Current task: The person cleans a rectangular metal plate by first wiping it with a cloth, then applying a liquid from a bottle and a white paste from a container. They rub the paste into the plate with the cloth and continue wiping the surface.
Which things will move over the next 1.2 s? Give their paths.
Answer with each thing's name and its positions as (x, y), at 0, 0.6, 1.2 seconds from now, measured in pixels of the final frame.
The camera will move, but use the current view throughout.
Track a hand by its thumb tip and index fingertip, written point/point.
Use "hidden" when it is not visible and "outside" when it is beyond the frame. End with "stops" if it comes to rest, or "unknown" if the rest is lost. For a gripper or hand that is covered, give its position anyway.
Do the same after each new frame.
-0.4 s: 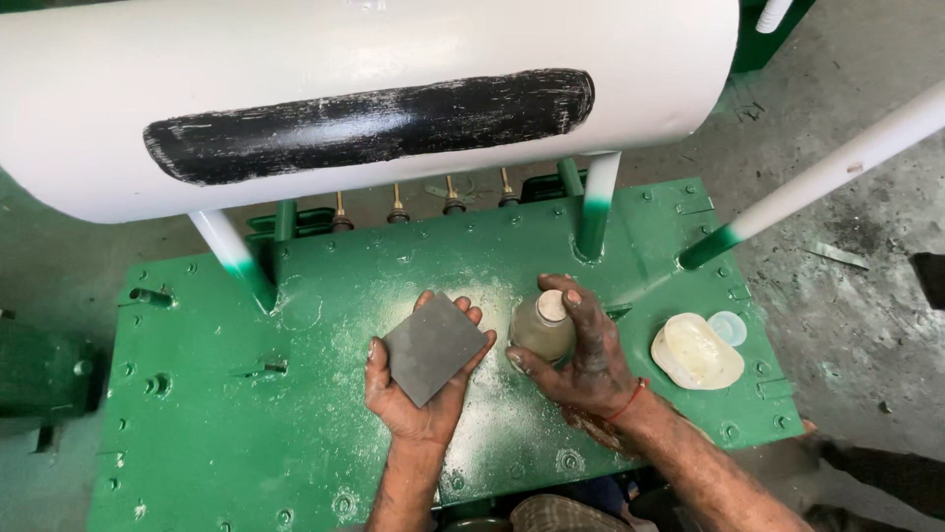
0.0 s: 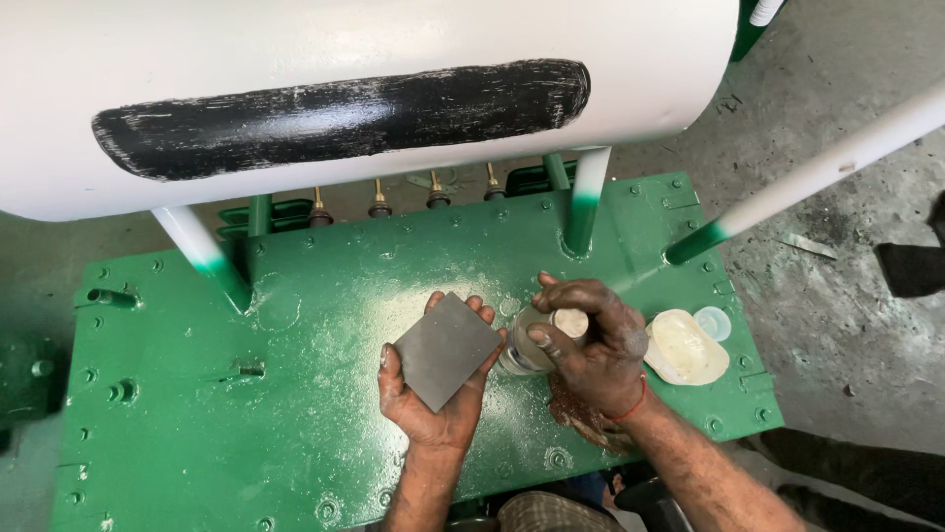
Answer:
left hand: (380, 350)/(439, 297) (377, 366)/(427, 304) (394, 367)/(429, 304)
right hand: (529, 340)/(548, 303) (504, 355)/(544, 295) (519, 357)/(552, 307)

